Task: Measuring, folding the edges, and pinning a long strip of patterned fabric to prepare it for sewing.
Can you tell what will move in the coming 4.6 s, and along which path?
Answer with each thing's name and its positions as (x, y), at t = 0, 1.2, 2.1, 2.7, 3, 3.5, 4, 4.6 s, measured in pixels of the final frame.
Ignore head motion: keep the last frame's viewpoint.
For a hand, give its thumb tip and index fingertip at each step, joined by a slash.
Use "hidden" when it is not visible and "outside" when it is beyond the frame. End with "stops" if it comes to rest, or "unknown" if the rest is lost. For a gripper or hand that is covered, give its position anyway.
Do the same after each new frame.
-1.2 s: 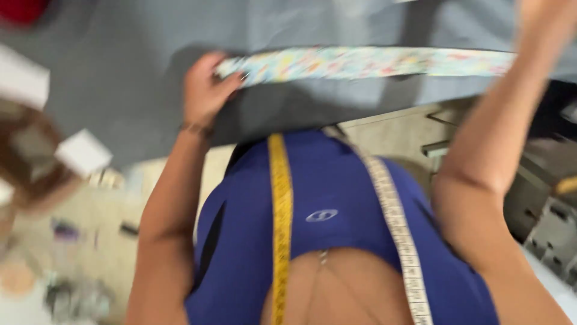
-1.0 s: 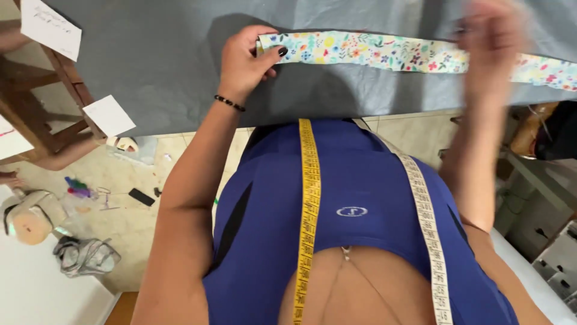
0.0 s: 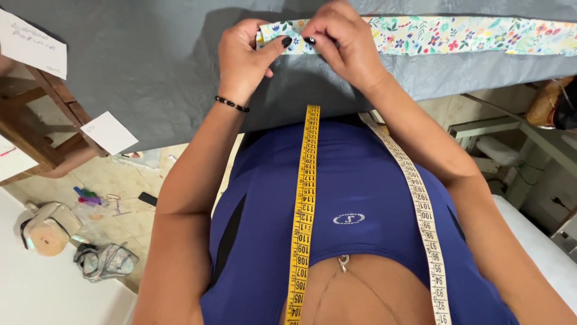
floral fabric strip: (431, 35) (463, 34) (398, 53) (352, 29) (340, 23) (329, 16) (335, 31) (327, 43)
left hand: (287, 38)/(278, 37) (307, 61)/(300, 55) (214, 49)/(212, 40) outside outside outside outside/(101, 7) (149, 48)/(127, 28)
right hand: (310, 34)/(306, 34) (310, 54)/(312, 55) (483, 56)/(489, 41) (490, 75)/(483, 70) (500, 58)/(497, 58) (502, 48)/(500, 54) (523, 42)/(526, 56) (497, 33)/(493, 42)

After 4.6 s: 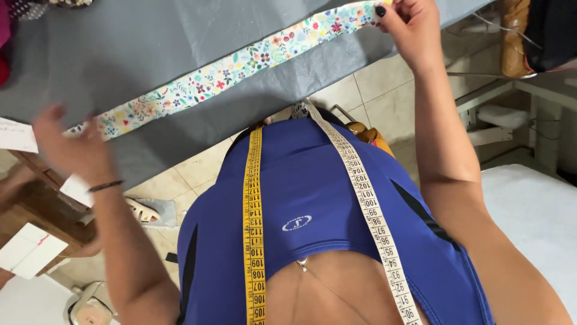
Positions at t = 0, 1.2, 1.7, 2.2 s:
floral fabric strip: (242, 64) outside outside (186, 48)
right hand: (381, 4)/(384, 13) (220, 81)/(197, 27) (297, 84)/(293, 79) (380, 64)/(377, 61)

